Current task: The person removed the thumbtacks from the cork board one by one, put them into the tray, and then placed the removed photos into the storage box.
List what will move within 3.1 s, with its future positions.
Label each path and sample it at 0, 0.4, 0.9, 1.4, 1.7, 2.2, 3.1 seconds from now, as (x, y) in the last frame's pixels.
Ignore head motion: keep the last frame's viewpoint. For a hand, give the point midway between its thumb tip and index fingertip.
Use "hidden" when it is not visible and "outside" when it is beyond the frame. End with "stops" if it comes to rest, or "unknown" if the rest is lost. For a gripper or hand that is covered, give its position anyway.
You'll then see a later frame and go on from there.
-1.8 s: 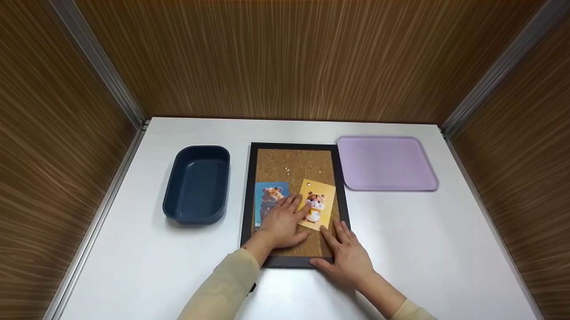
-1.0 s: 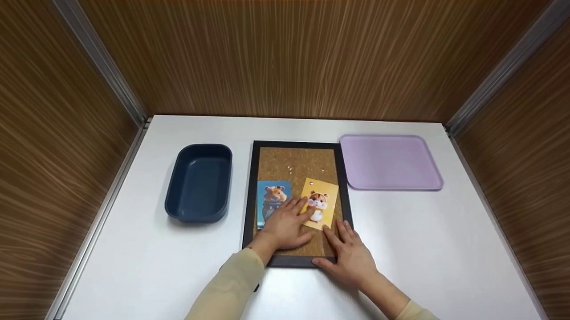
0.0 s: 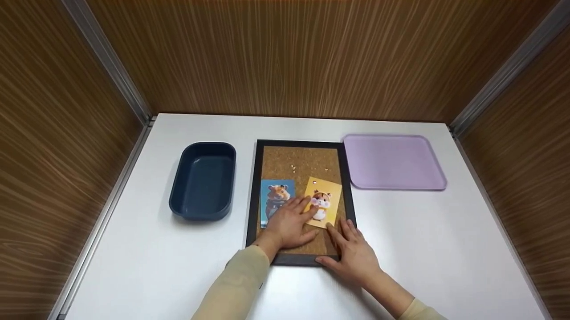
right hand: (327, 238) (328, 238) (330, 236) (344, 209) (346, 188) (344, 165) (326, 167)

